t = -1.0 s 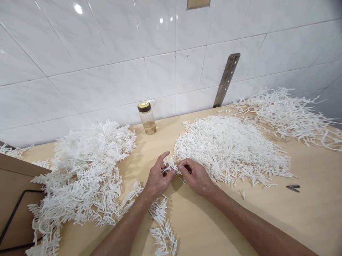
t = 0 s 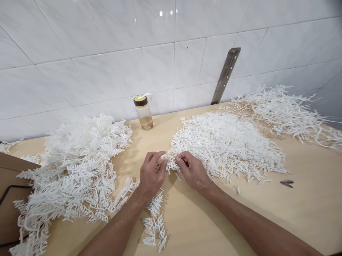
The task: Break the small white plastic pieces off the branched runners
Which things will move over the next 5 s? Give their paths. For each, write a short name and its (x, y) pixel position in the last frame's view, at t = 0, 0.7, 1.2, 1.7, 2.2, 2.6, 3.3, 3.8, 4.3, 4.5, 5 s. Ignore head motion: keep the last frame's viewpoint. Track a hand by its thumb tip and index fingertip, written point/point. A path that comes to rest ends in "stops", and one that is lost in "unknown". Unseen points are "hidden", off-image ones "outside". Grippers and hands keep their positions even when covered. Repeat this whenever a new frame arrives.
white branched plastic runner: (170, 162) (173, 164) (170, 162) (173, 167) (172, 169) (171, 168) (171, 169) stops
left hand: (166, 161)/(167, 154) (171, 168)/(171, 168) (167, 164)/(166, 166) (171, 165)/(170, 157) (168, 164)/(168, 165) (166, 163)/(166, 164) (174, 167)/(170, 165) (171, 166)/(171, 166) (171, 165)/(171, 169) (172, 167)/(172, 169) (172, 169)/(172, 172)
right hand: (177, 158)/(178, 163) (176, 159)/(176, 162) (175, 160)/(175, 162) (178, 162)/(176, 161) (178, 165)/(180, 166) (176, 164)/(179, 164) (178, 163)/(180, 164) (174, 167)/(178, 168) (177, 165)/(178, 168) (177, 164)/(176, 166) (179, 167)/(175, 170)

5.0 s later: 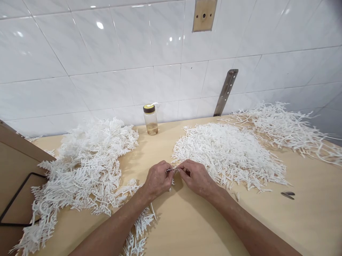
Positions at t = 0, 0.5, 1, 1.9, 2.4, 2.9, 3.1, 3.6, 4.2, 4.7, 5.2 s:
left hand: (174, 170)/(174, 174) (177, 171)/(174, 177) (175, 163)/(173, 170) (179, 167)/(175, 174) (178, 168)/(172, 176) (177, 165)/(174, 172) (177, 165)/(173, 172) (178, 167)/(175, 172) (177, 170)/(176, 172) stops
right hand: (181, 169)/(177, 172) (185, 165)/(183, 169) (181, 165)/(177, 162) (180, 166)/(177, 168) (180, 168)/(179, 171) (185, 162)/(183, 162) (181, 166)/(178, 166) (180, 166)/(177, 167) (179, 168)/(177, 169) (180, 168)/(178, 171) (183, 165)/(182, 168)

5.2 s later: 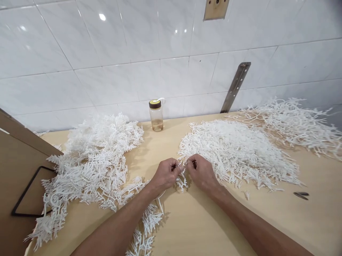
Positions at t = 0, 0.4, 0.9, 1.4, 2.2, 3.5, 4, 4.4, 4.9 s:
white branched plastic runner: (181, 175) (180, 169) (179, 171) (181, 170) (180, 173) (178, 168) (180, 170) stops
left hand: (185, 167)/(180, 171) (182, 159)/(180, 166) (183, 160)/(179, 165) (182, 160)/(179, 166) (181, 162)/(178, 168) (181, 157)/(177, 162) (182, 158)/(178, 165) (185, 162)/(180, 166) (185, 161)/(181, 167)
right hand: (190, 162)/(189, 165) (188, 160)/(187, 161) (185, 164)/(183, 165) (185, 163)/(182, 164) (185, 166)/(185, 168) (185, 162)/(183, 161) (184, 164)/(181, 162) (183, 166)/(183, 168) (184, 167)/(185, 170)

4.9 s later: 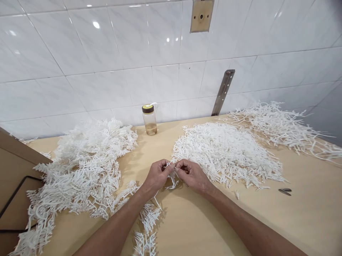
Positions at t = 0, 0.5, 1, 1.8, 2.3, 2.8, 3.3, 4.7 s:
white branched plastic runner: (173, 174) (173, 175) (173, 173) (171, 175) (172, 175) (174, 174) (171, 171) (168, 167)
right hand: (176, 170)/(178, 173) (177, 170)/(177, 172) (178, 167)/(179, 169) (175, 169)/(174, 170) (177, 168)/(177, 171) (189, 160)/(190, 162) (173, 169)/(172, 169) (178, 165)/(178, 166)

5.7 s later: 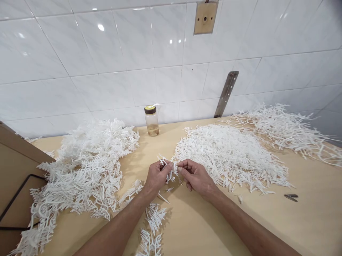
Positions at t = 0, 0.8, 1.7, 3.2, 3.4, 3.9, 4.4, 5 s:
left hand: (175, 163)/(173, 169) (177, 166)/(173, 170) (177, 167)/(175, 171) (175, 169)/(172, 175) (176, 170)/(171, 176) (175, 169)/(169, 176) (176, 172)/(170, 178) (175, 164)/(170, 171)

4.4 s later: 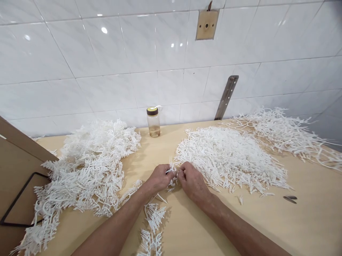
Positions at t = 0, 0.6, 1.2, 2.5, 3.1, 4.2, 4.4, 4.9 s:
white branched plastic runner: (173, 174) (172, 169) (172, 170) (169, 164) (172, 166) (173, 169) stops
left hand: (177, 173)/(172, 178) (177, 164)/(172, 171) (176, 168)/(173, 175) (174, 160)/(168, 169) (178, 162)/(173, 170) (179, 164)/(174, 173) stops
right hand: (183, 170)/(183, 173) (182, 168)/(179, 167) (181, 172)/(180, 174) (197, 160)/(199, 161) (181, 170)/(178, 171) (178, 169)/(180, 173) (178, 170)/(179, 174) (181, 172)/(182, 176)

